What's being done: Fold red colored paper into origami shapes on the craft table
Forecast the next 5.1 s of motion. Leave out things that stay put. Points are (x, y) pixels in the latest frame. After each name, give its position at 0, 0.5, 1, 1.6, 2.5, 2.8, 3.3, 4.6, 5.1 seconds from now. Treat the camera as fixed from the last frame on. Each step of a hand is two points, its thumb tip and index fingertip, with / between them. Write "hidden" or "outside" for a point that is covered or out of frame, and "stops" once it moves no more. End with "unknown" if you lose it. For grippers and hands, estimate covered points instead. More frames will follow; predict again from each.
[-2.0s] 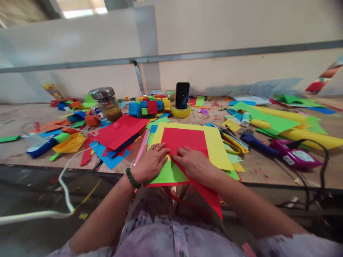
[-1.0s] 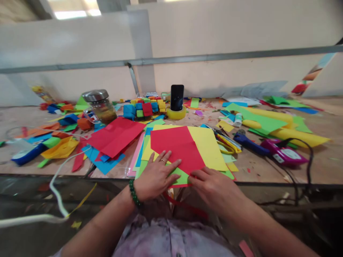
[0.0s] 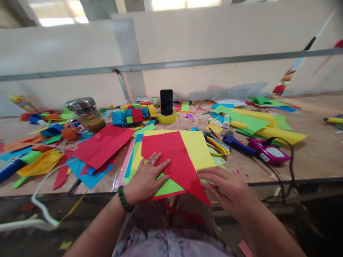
red paper sheet: (171, 157) (170, 158) (167, 160) (170, 158) (176, 153) (186, 155) hidden (178, 157) (190, 152)
left hand: (169, 176)/(170, 161) (162, 173)/(160, 157) (161, 181)/(154, 163) (185, 200)/(180, 168) (158, 153)/(164, 149) (159, 153)/(164, 149) (125, 143)/(119, 128) (159, 158)/(153, 155) (189, 132)/(184, 131)
right hand: (202, 181)/(195, 178) (184, 161)/(182, 151) (187, 164)/(188, 160) (189, 164)/(188, 162) (214, 150)/(210, 144) (219, 151)/(223, 134) unknown

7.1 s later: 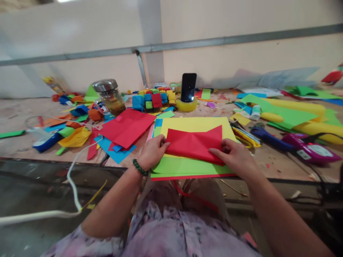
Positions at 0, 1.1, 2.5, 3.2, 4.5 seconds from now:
left hand: (169, 143)/(165, 147) (173, 148)/(174, 134) (172, 151)/(178, 149) (171, 165)/(178, 155) (197, 192)/(184, 156)
right hand: (209, 148)/(220, 152) (214, 149)/(218, 144) (215, 151)/(221, 139) (216, 151)/(222, 139) (219, 154)/(225, 142)

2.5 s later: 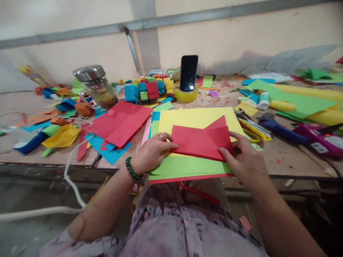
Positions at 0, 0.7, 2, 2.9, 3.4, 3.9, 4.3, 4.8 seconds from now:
red paper sheet: (201, 141) (199, 142) (201, 143) (201, 141) (202, 143) (203, 142) (207, 144) (215, 143)
left hand: (171, 148)/(178, 146) (172, 164)/(179, 152) (201, 193)/(186, 153) (193, 191)/(192, 156) (191, 191)/(181, 155) (194, 186)/(181, 159) (186, 156)/(183, 157) (184, 140)/(190, 135)
right hand: (220, 146)/(227, 132) (221, 147)/(228, 132) (225, 150)/(231, 135) (216, 167)/(209, 166) (246, 175)/(224, 165) (246, 173)/(227, 164) (271, 177)/(255, 168) (257, 139)/(257, 121)

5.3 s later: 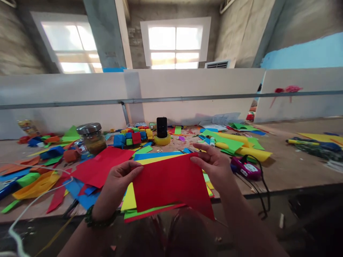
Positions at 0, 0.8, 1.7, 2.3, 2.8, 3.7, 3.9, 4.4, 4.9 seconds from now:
red paper sheet: (171, 183) (163, 188) (165, 194) (168, 187) (168, 181) (161, 175) stops
left hand: (142, 168)/(142, 169) (165, 199)/(162, 177) (157, 192)/(150, 179) (153, 178)/(157, 179) (146, 175)/(151, 174) (157, 210)/(154, 189) (148, 209)/(145, 192) (136, 191)/(141, 184) (144, 198)/(146, 189)
right hand: (192, 157)/(192, 145) (165, 191)/(160, 179) (171, 181)/(170, 169) (179, 168)/(180, 170) (188, 165)/(187, 164) (176, 195)/(173, 193) (188, 195)/(184, 191) (173, 192)/(166, 189) (181, 193)/(176, 192)

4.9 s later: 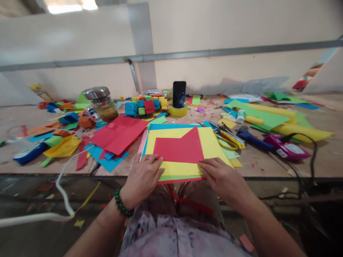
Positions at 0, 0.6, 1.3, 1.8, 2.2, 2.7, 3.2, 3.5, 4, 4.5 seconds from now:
red paper sheet: (180, 148) (181, 151) (193, 165) (203, 157) (185, 155) (180, 156) (180, 154) (181, 154) (184, 156) (184, 154)
yellow and black utility knife: (233, 137) (233, 137) (233, 137) (233, 137) (233, 137) (233, 137) (231, 132) (237, 132) (243, 160) (241, 158)
left hand: (163, 169)/(164, 160) (172, 163)/(172, 165) (171, 162)/(173, 158) (159, 158)/(174, 155) (177, 176)/(178, 162) (194, 178)/(195, 163) (190, 172)/(195, 164) (191, 173)/(195, 162) (187, 166)/(181, 145) (187, 162)/(180, 145)
right hand: (203, 169)/(196, 167) (205, 160)/(201, 158) (222, 154)/(216, 144) (231, 146)/(229, 148) (240, 156)/(228, 150) (279, 153)/(276, 150) (233, 140)/(235, 136) (244, 140)/(249, 135) (247, 171)/(247, 162) (247, 168)/(245, 159)

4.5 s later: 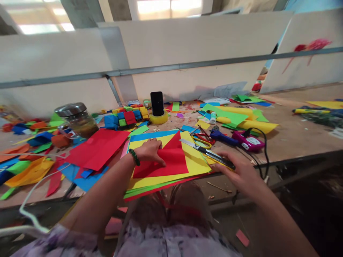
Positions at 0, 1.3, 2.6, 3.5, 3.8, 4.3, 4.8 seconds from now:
red paper sheet: (165, 158) (169, 165) (171, 165) hidden hidden hidden (176, 164)
yellow and black utility knife: (212, 155) (214, 181) (216, 187) (209, 187) (204, 187) (194, 188) (202, 186)
left hand: (167, 166)/(161, 151) (176, 163)/(181, 153) (179, 163)/(181, 152) unknown
right hand: (217, 163)/(215, 155) (217, 185)/(213, 177) (222, 192)/(219, 184) (216, 192)/(213, 183) (211, 192)/(207, 184) (201, 193)/(197, 184) (205, 190)/(203, 181)

